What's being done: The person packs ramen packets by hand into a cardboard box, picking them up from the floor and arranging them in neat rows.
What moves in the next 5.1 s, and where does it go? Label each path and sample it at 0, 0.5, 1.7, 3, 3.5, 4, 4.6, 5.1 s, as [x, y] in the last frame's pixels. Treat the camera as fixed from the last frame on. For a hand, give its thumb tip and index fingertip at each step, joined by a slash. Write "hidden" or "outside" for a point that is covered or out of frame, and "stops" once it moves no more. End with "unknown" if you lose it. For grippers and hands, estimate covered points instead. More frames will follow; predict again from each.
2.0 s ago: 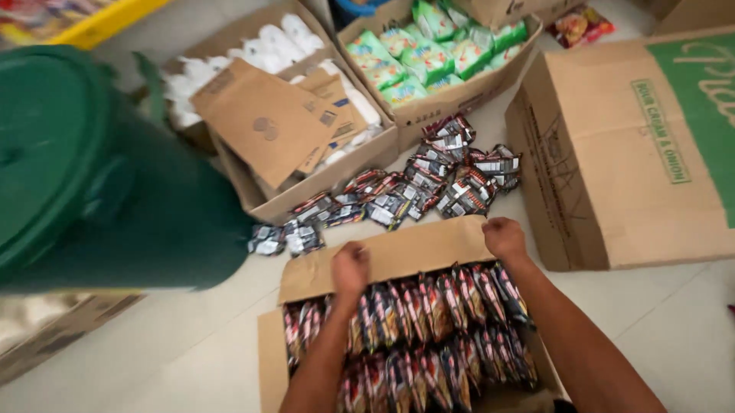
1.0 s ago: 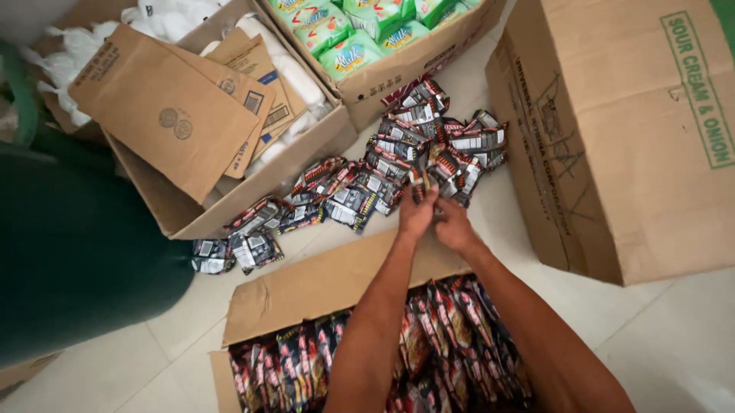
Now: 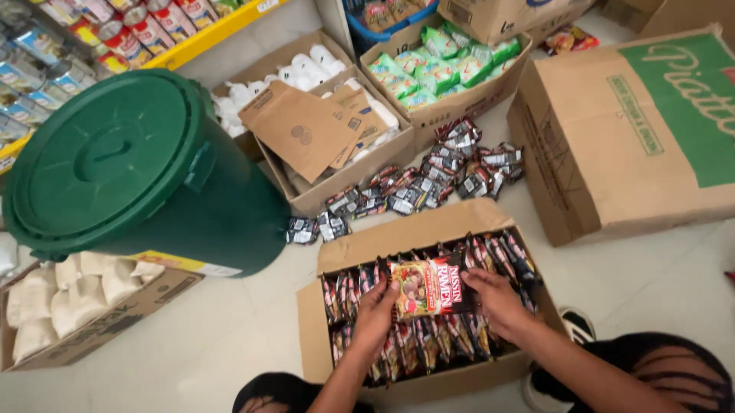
Nissin Ramen packet: [428, 287] [425, 306] [428, 335] [470, 333] [470, 328] [471, 331] [469, 328] [463, 328]
left hand: [393, 284]/[401, 280] [383, 302]/[390, 307] [430, 335]/[427, 323] [478, 331]/[457, 330] [473, 324]/[449, 314] [474, 327]/[456, 323] [466, 327]/[448, 321] [468, 323]/[449, 323]
right hand: [467, 274]/[461, 271] [465, 283]/[459, 284] [450, 310]/[444, 303] [477, 340]/[477, 341] [473, 337]/[468, 331] [474, 338]/[473, 338] [467, 345]/[464, 339] [463, 341]/[463, 334]

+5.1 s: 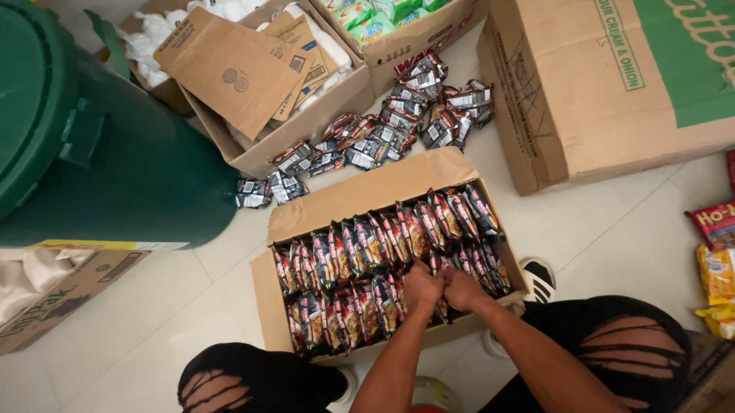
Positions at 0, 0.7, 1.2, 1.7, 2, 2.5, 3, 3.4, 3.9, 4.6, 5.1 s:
Nissin Ramen packet: [293, 157] [293, 157] [293, 157] [297, 156] [301, 163] [316, 166] [390, 196] [439, 211] [422, 220] [419, 221] [442, 211]
left hand: [444, 271]/[426, 271] [373, 219]/[365, 221] [314, 175]/[297, 165] [304, 172]/[276, 160] [297, 170]/[286, 170] [308, 187]/[296, 180] [359, 192]/[363, 187] [404, 213]/[405, 200] [391, 224]/[392, 221] [376, 212]/[379, 209] [411, 210]/[407, 204]
right hand: [440, 287]/[440, 279] [429, 237]/[435, 229] [354, 179]/[354, 171] [313, 161]/[319, 141] [315, 159]/[324, 150] [352, 167]/[351, 167] [435, 182]/[425, 180] [480, 202]/[469, 199] [460, 210]/[456, 210] [462, 207]/[460, 207] [478, 206]/[474, 204]

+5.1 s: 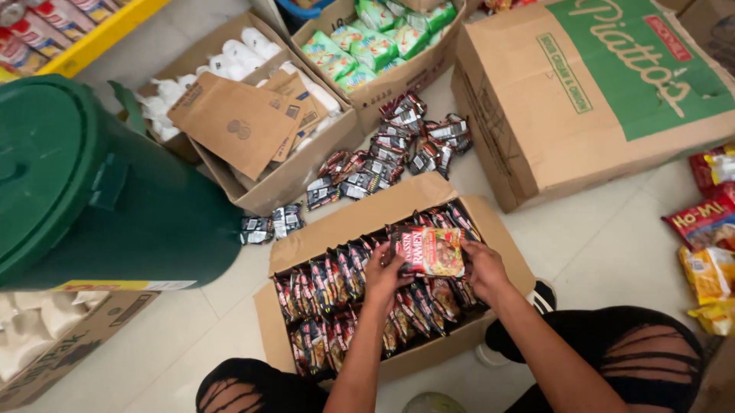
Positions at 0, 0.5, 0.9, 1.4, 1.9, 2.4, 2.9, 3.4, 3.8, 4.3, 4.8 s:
Nissin Ramen packet: [428, 251] [456, 294] [449, 295] [445, 295] [441, 290] [436, 295] [431, 296] hidden hidden hidden hidden
Nissin Ramen packet: [426, 157] [426, 157] [426, 157] [426, 157] [426, 157] [426, 157] [426, 157] [426, 157] [405, 171] [398, 158] [394, 166]
left hand: [398, 252]/[395, 246] [438, 263]/[432, 268] [438, 271]/[429, 270] [441, 270]/[426, 271] [435, 292]/[416, 269] [435, 312]/[414, 285] [392, 243]/[381, 227] [410, 187]/[404, 175] [414, 196]/[402, 181] [404, 171]/[395, 169] [382, 182]/[376, 179]
right hand: [465, 244]/[461, 242] [474, 300]/[473, 308] [455, 302]/[460, 313] [446, 302]/[453, 294] [443, 301]/[449, 286] [441, 310]/[442, 291] [416, 244]/[423, 232] [430, 177]/[436, 172] [424, 176]/[419, 183] [416, 167]/[406, 173] [413, 174]/[423, 163]

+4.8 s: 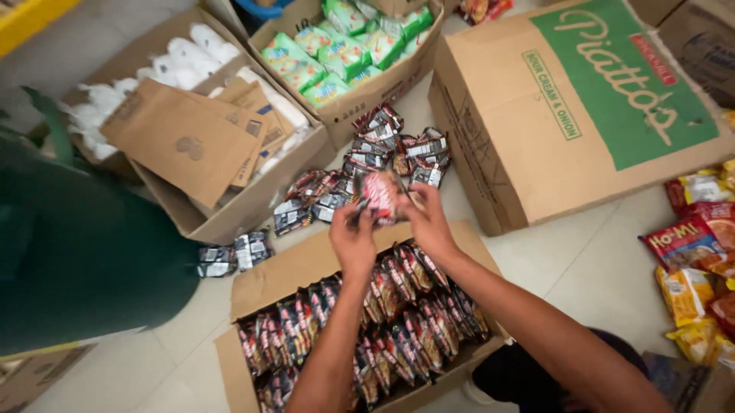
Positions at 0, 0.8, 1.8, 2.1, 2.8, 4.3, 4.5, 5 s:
Nissin Ramen packet: [380, 197] [373, 304] [382, 322] [380, 319] [376, 299] [423, 318] [439, 324] [443, 323]
left hand: [366, 213]/[359, 210] [333, 323]/[335, 319] [337, 322]/[337, 317] [331, 319]/[337, 320] [335, 322]/[337, 324] [414, 302]/[404, 288] [436, 305]/[429, 295] [436, 298]/[426, 301]
right hand: [402, 204]/[411, 189] [415, 291]/[413, 293] [421, 284]/[413, 285] [424, 283]/[414, 289] [418, 309]/[409, 274] [430, 337]/[436, 319] [444, 342]/[445, 330] [448, 324]/[447, 314]

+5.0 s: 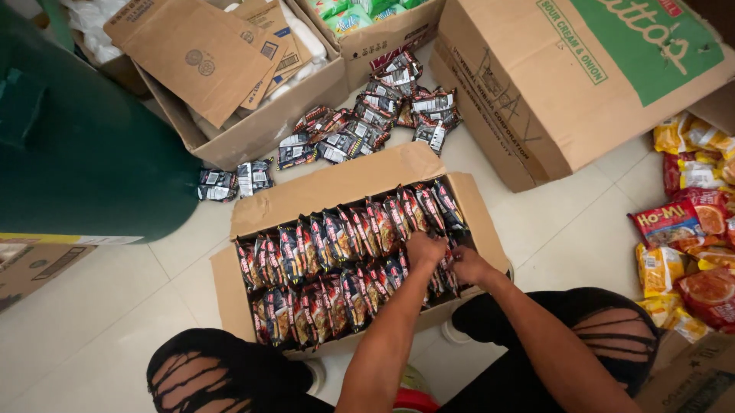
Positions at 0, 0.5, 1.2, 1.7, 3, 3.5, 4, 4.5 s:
Nissin Ramen packet: [446, 264] [444, 256] [439, 252] [457, 240] hidden hidden hidden hidden
Nissin Ramen packet: [430, 137] [430, 137] [430, 137] [430, 137] [412, 127] [408, 135] [410, 128] [427, 139]
left hand: [442, 239]/[432, 242] [434, 239]/[430, 236] [440, 244]/[422, 240] [403, 160]/[397, 152] [430, 132]/[416, 127] [417, 139]/[391, 142] [425, 131]/[421, 131] [418, 144]/[417, 134]
right hand: [449, 266]/[448, 259] [447, 255]/[442, 243] [437, 259]/[437, 255] [464, 163]/[463, 163] [434, 123]/[421, 132] [431, 131]/[425, 143] [430, 130]/[420, 135] [445, 109]/[440, 108]

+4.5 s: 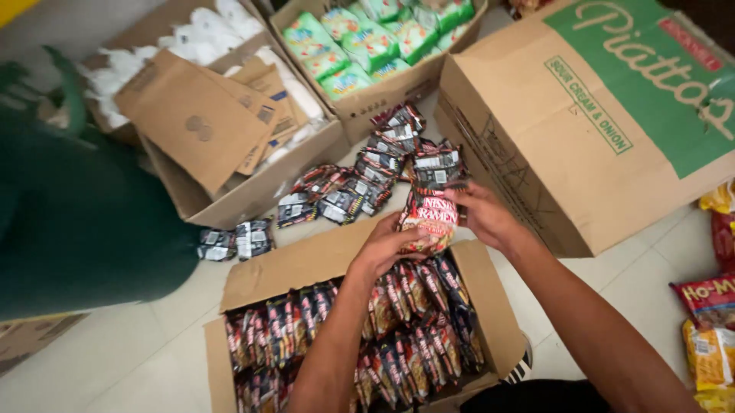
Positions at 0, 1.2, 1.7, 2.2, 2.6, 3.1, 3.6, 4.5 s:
Nissin Ramen packet: [432, 219] [414, 331] [437, 336] [436, 346] [453, 399] [477, 381] [475, 368] [475, 360]
left hand: [421, 230]/[421, 213] [370, 368]/[377, 361] [392, 379]/[397, 380] [378, 371]/[375, 364] outside/[441, 402] [478, 373]/[458, 365] [501, 388]/[467, 368] [498, 393]/[473, 375]
right hand: [452, 189]/[446, 186] [468, 322]/[460, 323] [496, 316]/[489, 316] [486, 323]/[480, 325] [473, 347]/[467, 347] [482, 359]/[485, 359] [478, 359]/[474, 367] [471, 349]/[471, 351]

